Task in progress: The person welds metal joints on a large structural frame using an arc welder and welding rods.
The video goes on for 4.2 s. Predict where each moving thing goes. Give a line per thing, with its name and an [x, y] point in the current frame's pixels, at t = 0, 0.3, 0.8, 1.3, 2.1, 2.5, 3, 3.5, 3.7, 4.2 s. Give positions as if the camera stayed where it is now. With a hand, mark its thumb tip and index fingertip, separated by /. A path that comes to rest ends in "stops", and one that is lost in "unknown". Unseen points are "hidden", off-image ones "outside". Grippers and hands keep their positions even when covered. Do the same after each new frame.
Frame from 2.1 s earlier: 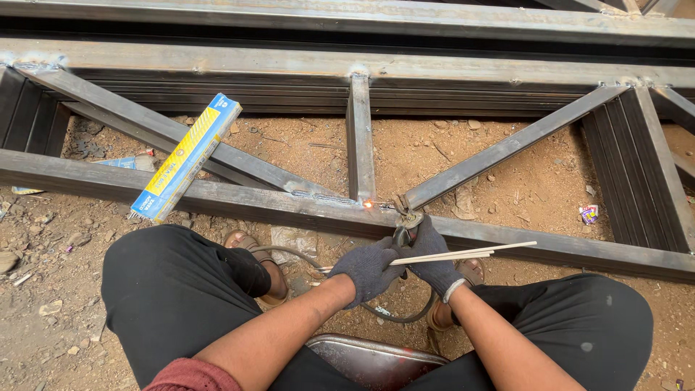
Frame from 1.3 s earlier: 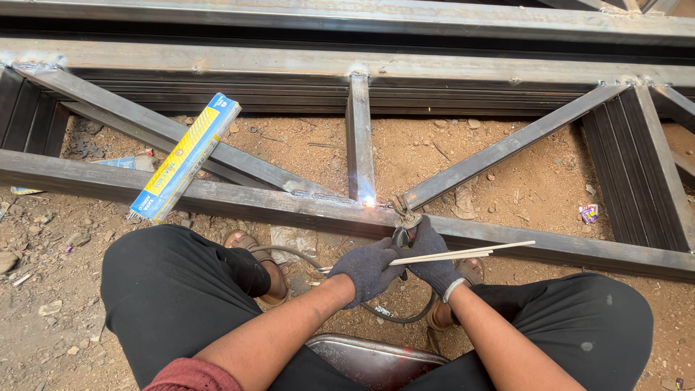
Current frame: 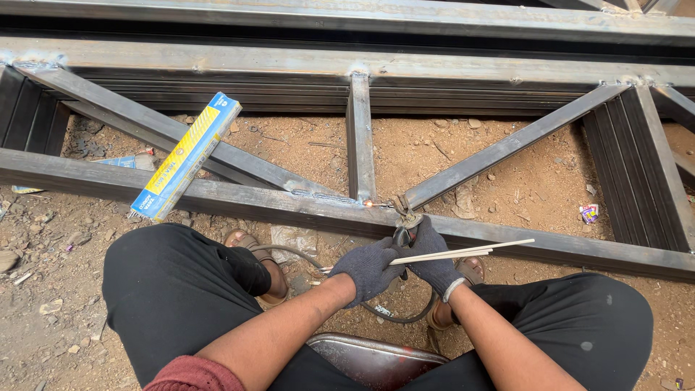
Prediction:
right hand: [386, 255]/[416, 229] [407, 229]/[416, 227] [395, 240]/[422, 222] [393, 241]/[419, 225] stops

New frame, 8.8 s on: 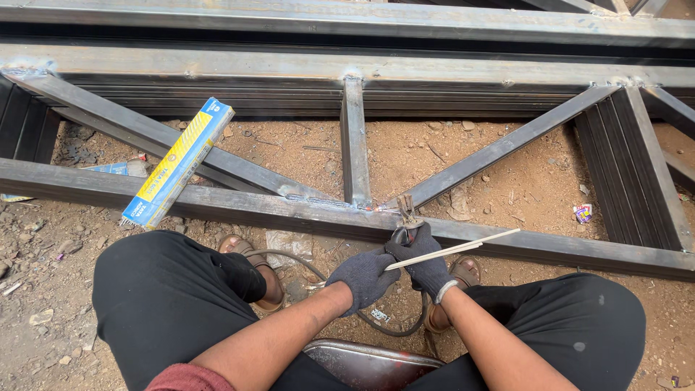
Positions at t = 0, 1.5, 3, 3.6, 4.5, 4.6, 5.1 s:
right hand: [387, 245]/[417, 234] [388, 243]/[415, 232] [388, 244]/[416, 233] [389, 242]/[413, 232] [385, 245]/[415, 235] [386, 243]/[401, 238] [388, 243]/[416, 232]

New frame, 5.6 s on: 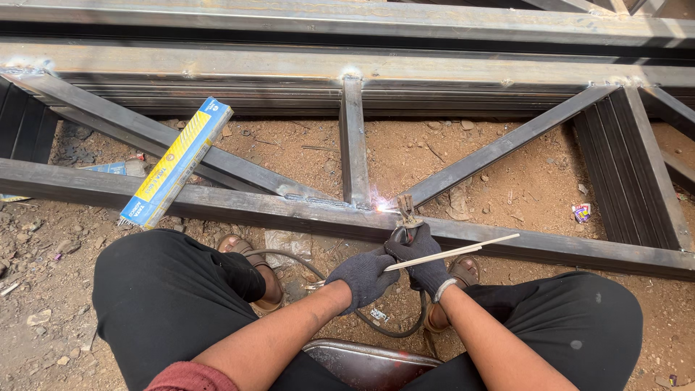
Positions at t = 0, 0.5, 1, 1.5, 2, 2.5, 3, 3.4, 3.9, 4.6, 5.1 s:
bunch of pale welding rods: [450, 253] [453, 255] [452, 255] [454, 256] [455, 254] [480, 247] [471, 242] [460, 251] stops
welding electrode holder with cable: [404, 228] [408, 229] [407, 229] [410, 229] [411, 228] [422, 227] [424, 217] [417, 223] stops
left hand: [398, 274]/[396, 269] [400, 276]/[397, 270] [400, 275]/[398, 272] [402, 277]/[400, 270] [402, 277]/[400, 272] [422, 245]/[419, 241] [430, 253]/[429, 248] [408, 269]/[406, 263] [406, 269]/[404, 264] stops
right hand: [387, 244]/[415, 234] [390, 244]/[418, 233] [390, 245]/[418, 235] [391, 245]/[419, 236] [390, 246]/[418, 235] [415, 215]/[424, 211] [422, 226]/[443, 219] [398, 239]/[424, 229] [393, 241]/[419, 230] stops

